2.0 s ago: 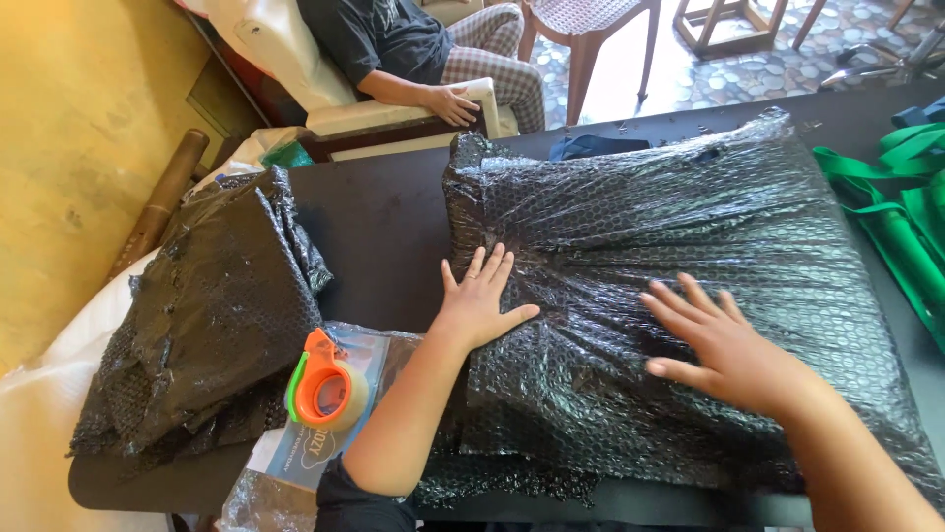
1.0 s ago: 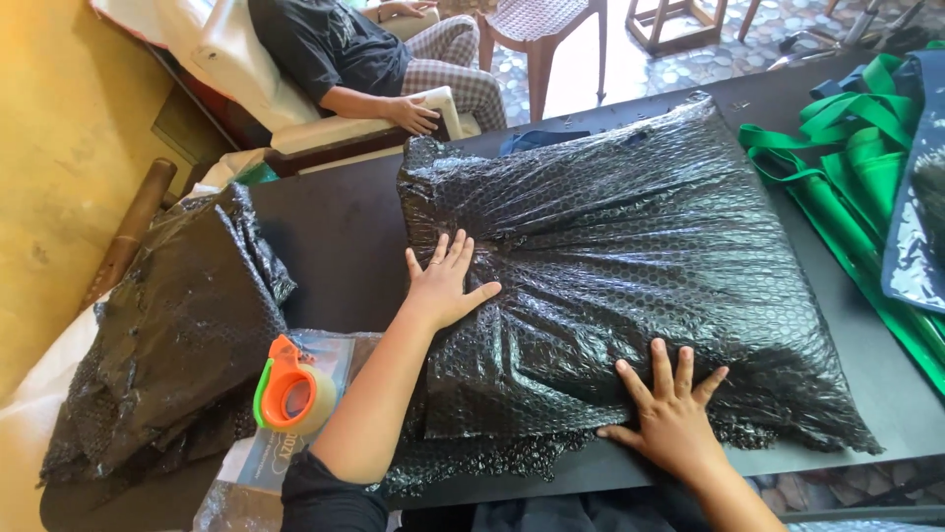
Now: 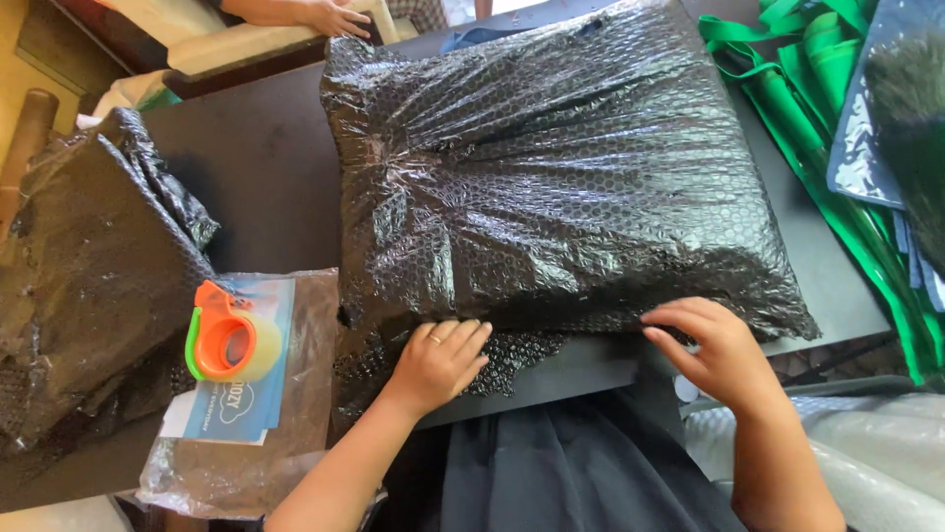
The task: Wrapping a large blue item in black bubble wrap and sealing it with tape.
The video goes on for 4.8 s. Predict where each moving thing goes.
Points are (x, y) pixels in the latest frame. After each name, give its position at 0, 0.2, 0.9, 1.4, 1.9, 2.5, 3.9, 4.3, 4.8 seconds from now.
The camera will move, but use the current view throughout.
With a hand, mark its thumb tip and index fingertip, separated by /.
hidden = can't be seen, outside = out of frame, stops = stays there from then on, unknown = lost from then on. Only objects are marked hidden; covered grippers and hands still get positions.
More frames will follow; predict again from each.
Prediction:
black bubble-wrapped package: (546, 185) (546, 176) (524, 123) (525, 121) (536, 131) (532, 130) stops
orange and green tape dispenser: (232, 340) (232, 340) (232, 340) (232, 340) (232, 340) (232, 340) (487, 322) (485, 323) (477, 314)
left hand: (488, 359)/(489, 326) (487, 355)/(486, 312) (464, 298)/(478, 278) (476, 298)/(468, 258) (468, 286)/(454, 248) (434, 277)/(431, 270) (494, 370)/(455, 307) (494, 372)/(452, 310) (492, 356)/(475, 331)
right hand: (646, 333)/(643, 319) (621, 309)/(625, 287) (619, 216)/(613, 211) (568, 268)/(576, 225) (528, 274)/(530, 246) (532, 313)/(531, 257) (527, 273)/(534, 239) (496, 283)/(499, 254) (503, 275)/(510, 274)

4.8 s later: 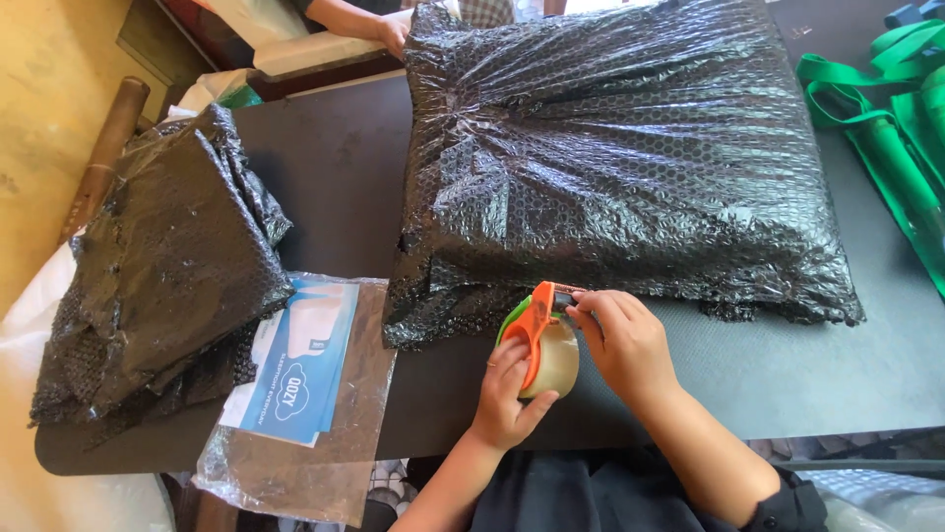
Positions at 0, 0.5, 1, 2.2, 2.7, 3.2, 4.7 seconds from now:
orange and green tape dispenser: (540, 346) (539, 344) (554, 362) (558, 361) (553, 361) (559, 367) (561, 375)
piece of clear tape: hidden hidden hidden (606, 291) (599, 295) (590, 305) outside
left hand: (555, 392)/(536, 362) (555, 390)/(532, 385) (576, 412)/(559, 372) (554, 412)/(535, 401) (548, 410)/(540, 404) (556, 419)/(547, 412) (566, 423)/(561, 411)
right hand: (575, 311)/(583, 311) (566, 337)/(588, 328) (593, 362)/(613, 361) (607, 275)/(632, 277) (593, 273)/(616, 276) (577, 297)/(600, 299) outside

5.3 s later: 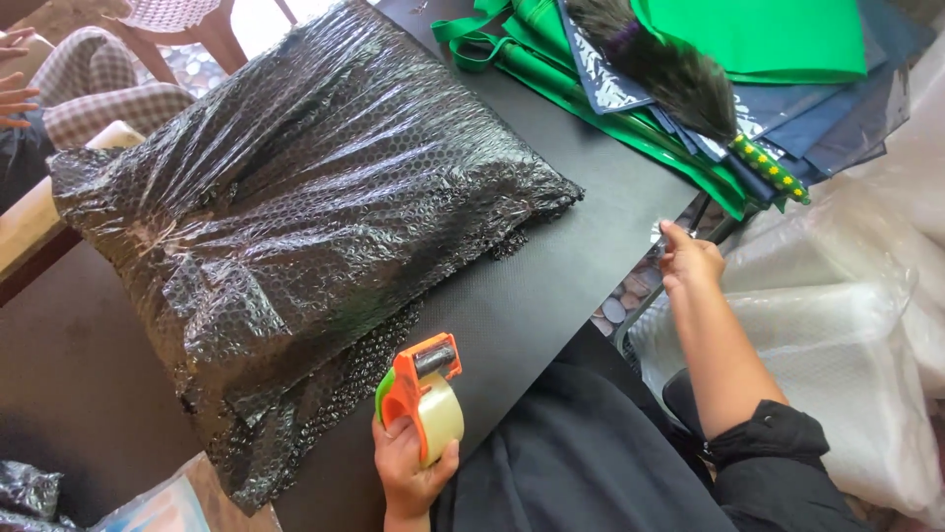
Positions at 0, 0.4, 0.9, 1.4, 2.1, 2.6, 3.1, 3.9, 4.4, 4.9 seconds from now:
orange and green tape dispenser: (421, 399) (414, 396) (451, 380) (465, 375) (462, 372) (478, 383) (479, 382) (481, 391) (475, 393) (461, 385)
piece of clear tape: hidden hidden hidden hidden hidden hidden (493, 296) (642, 213) (681, 214) (678, 207)
left hand: (452, 438)/(439, 433) (448, 433)/(442, 407) (490, 424)/(466, 370) (505, 414)/(480, 380) (501, 416)/(475, 372) (512, 428)/(495, 387) (509, 427)/(496, 404) (513, 428)/(502, 409) (507, 432)/(496, 415) (496, 431)/(480, 381)
right hand: (665, 221)/(687, 241) (681, 218)/(706, 237) (465, 344)/(457, 309) (479, 331)/(486, 325) (495, 354)/(520, 349) (528, 312)/(555, 302) (480, 299)/(500, 270) (618, 201)/(645, 206) (686, 203)/(711, 228) (656, 202)/(680, 193)

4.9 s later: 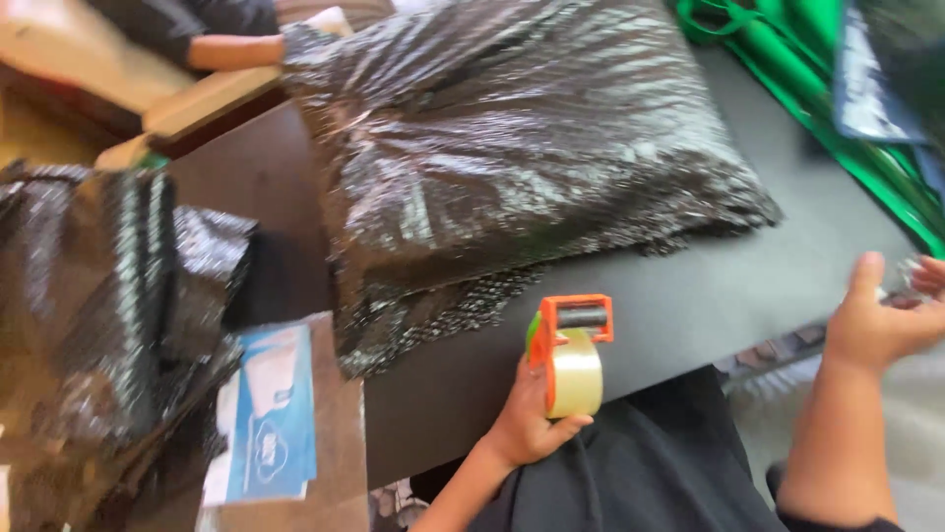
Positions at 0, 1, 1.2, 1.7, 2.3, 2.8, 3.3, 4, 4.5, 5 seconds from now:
left hand: (588, 416)/(587, 362) (589, 412)/(570, 363) (588, 411)/(572, 360) (594, 413)/(576, 366) (582, 403)/(566, 360) (586, 424)/(555, 404) (566, 418)/(558, 392) (567, 426)/(557, 400) (569, 421)/(555, 405) (574, 421)/(543, 414)
right hand: (875, 260)/(917, 262) (576, 329)/(589, 283) (574, 328)/(588, 298) (596, 324)/(595, 326) (586, 362)/(611, 349) (618, 341)/(648, 337) (599, 274)/(624, 253) (562, 291)/(594, 263) (566, 296)/(602, 286) (576, 296)/(609, 289)

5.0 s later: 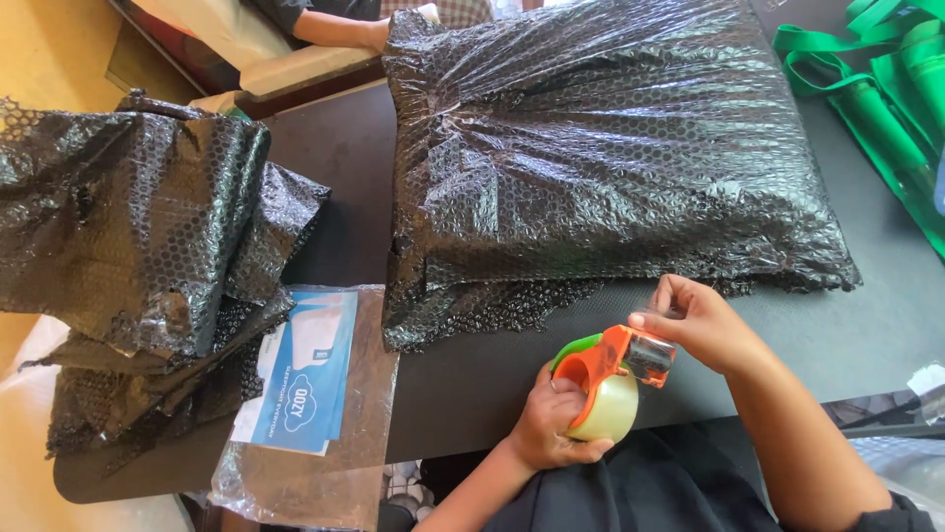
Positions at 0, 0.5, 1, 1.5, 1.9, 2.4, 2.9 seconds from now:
left hand: (611, 441)/(578, 428) (615, 446)/(588, 431) (620, 447)/(591, 432) (621, 447)/(585, 436) (619, 443)/(588, 431) (606, 427)/(585, 415) (606, 436)/(593, 405)
right hand: (632, 320)/(667, 319) (640, 326)/(679, 319) (633, 328)/(679, 322) (638, 326)/(683, 324) (643, 318)/(691, 320) (685, 336)/(709, 335) (674, 308)/(687, 298)

